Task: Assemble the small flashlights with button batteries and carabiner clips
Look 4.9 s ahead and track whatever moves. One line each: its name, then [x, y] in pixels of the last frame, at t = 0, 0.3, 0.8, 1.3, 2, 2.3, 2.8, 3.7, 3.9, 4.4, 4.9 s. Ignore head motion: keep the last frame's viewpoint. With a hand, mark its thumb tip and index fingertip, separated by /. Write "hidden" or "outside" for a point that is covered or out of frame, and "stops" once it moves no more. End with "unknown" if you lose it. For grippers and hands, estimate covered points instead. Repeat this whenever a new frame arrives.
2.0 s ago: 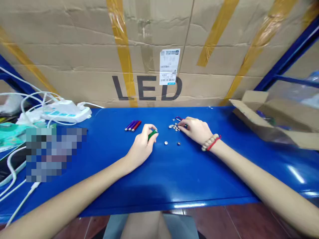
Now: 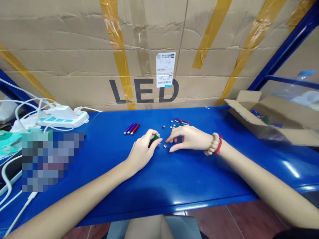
green flashlight body: [155, 139] [154, 140] [157, 140] [158, 141] [157, 142] [157, 139] [157, 141] [158, 143] [159, 144] [157, 140] [158, 141]
silver button battery: [166, 141] [170, 147] [169, 136] [161, 137] [162, 138] hidden hidden hidden hidden hidden hidden
silver button battery: [179, 146] [179, 146] [179, 146] [179, 146] [179, 146] [179, 146] [174, 153] [162, 140] [162, 141] hidden hidden
left hand: [160, 138]/[158, 138] [160, 140]/[159, 139] [162, 141]/[161, 141] [162, 142]/[162, 141] [161, 142]/[161, 141] [162, 141]/[159, 141] [163, 142]/[161, 141] [162, 145]/[161, 142] [164, 145]/[161, 143] [162, 141]/[160, 141] [162, 142]/[160, 141]
right hand: [170, 151]/[166, 144] [169, 151]/[167, 149] [170, 137]/[168, 137] [163, 138]/[160, 138] [166, 137]/[164, 137] [180, 152]/[180, 147] [173, 155]/[176, 152] [164, 143]/[163, 143] [164, 141]/[165, 141] [165, 149]/[164, 146] [166, 143]/[166, 142]

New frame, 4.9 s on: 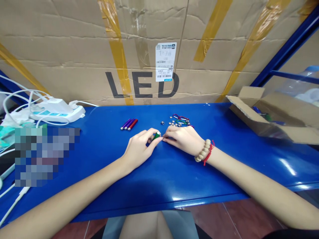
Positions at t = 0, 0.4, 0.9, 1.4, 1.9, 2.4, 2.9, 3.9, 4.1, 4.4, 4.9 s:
green flashlight body: [156, 137] [156, 137] [156, 136] [157, 137] [156, 136] [155, 137] [160, 138] [160, 139] [158, 137] [161, 141] [157, 143]
silver button battery: [163, 139] [159, 134] hidden hidden hidden hidden hidden hidden hidden hidden hidden
small metal end cap: [162, 123] [162, 123] [162, 123] [164, 127] [183, 104] [181, 109] [164, 136] [164, 138] [162, 136] [164, 140] [162, 142]
left hand: [160, 138]/[158, 137] [160, 139]/[159, 137] [161, 138]/[158, 137] [162, 139]/[159, 137] [161, 138]/[159, 137] [160, 138]/[161, 136] [160, 139]/[162, 142] [160, 141]/[167, 138] [158, 138]/[164, 137] [160, 142]/[165, 143] [158, 143]/[157, 147]
right hand: [164, 139]/[164, 139] [163, 136]/[158, 136] [165, 131]/[161, 121] [164, 129]/[166, 126] [183, 105]/[182, 103] [178, 112]/[178, 109] [164, 137]/[162, 135] [160, 141]/[168, 147] [163, 141]/[165, 135] [167, 141]/[165, 144] [160, 142]/[165, 143]

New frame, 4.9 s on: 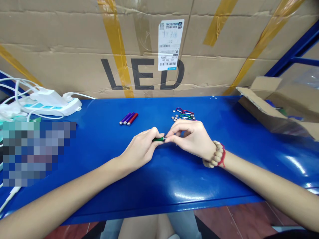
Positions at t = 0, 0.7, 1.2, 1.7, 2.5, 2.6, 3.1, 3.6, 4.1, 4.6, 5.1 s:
green flashlight body: [159, 139] [159, 136] [161, 138] [160, 143] [162, 142] [161, 142] [164, 141] [163, 148] [163, 148] [162, 144] [164, 141]
small metal end cap: [165, 139] [165, 134] [167, 138] [167, 142] [167, 141] [167, 141] [168, 140] [169, 147] [168, 147] hidden hidden
left hand: [160, 139]/[159, 144] [160, 136]/[164, 137] [163, 140]/[168, 140] [162, 144]/[163, 147] [164, 143]/[167, 143] [164, 143]/[168, 141] [164, 141]/[168, 142] [165, 149]/[166, 152] [164, 148]/[164, 153] [164, 144]/[165, 148] [164, 140]/[168, 138]
right hand: [162, 138]/[168, 139] [164, 138]/[167, 132] [169, 140]/[169, 139] [164, 143]/[169, 144] [165, 142]/[169, 144] [165, 143]/[169, 144] [166, 142]/[169, 142] [167, 150]/[171, 151] [169, 145]/[172, 150] [163, 139]/[172, 154] [166, 136]/[171, 150]

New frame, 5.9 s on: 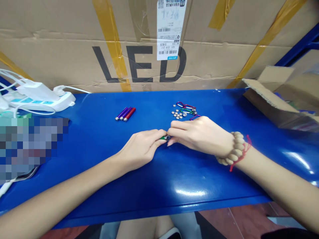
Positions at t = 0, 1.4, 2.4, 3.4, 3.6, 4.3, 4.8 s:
green flashlight body: [163, 138] [162, 142] [161, 136] [157, 133] [158, 134] [158, 135] [160, 131]
small metal end cap: [168, 137] [167, 141] [167, 134] [193, 107] hidden hidden hidden
small metal end cap: [184, 114] [184, 114] [184, 114] [184, 114] [184, 114] [184, 108] [166, 128]
left hand: [163, 139]/[164, 144] [164, 142]/[164, 141] [164, 138]/[169, 132] [165, 135]/[166, 130] [167, 134]/[166, 130] [165, 135]/[167, 132] [164, 133]/[165, 135]
right hand: [168, 139]/[171, 136] [166, 140]/[173, 147] [162, 132]/[174, 147] [193, 107]/[194, 105] [192, 110]/[192, 109] [182, 108]/[189, 108] [167, 128]/[164, 126]

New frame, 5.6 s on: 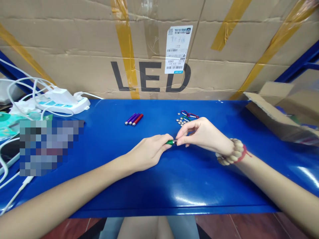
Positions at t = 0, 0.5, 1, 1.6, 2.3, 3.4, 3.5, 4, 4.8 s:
green flashlight body: [169, 143] [168, 144] [168, 144] [165, 136] [154, 129] [145, 141] [148, 144] [151, 139] [152, 143]
small metal end cap: [175, 142] [173, 143] [172, 142] [171, 136] hidden hidden hidden hidden hidden
left hand: [169, 144]/[172, 146] [168, 146]/[170, 149] [166, 145]/[171, 148] [167, 138]/[173, 140] [155, 133]/[159, 130] [150, 146]/[152, 146] [150, 146]/[154, 146] [149, 143]/[157, 135] [148, 145]/[156, 141]
right hand: [173, 141]/[175, 141] [170, 145]/[175, 152] [167, 143]/[176, 153] [167, 134]/[170, 142] [156, 127]/[158, 129] [147, 150]/[155, 143] [150, 151]/[157, 142] [146, 145]/[155, 143] [153, 148]/[159, 144]

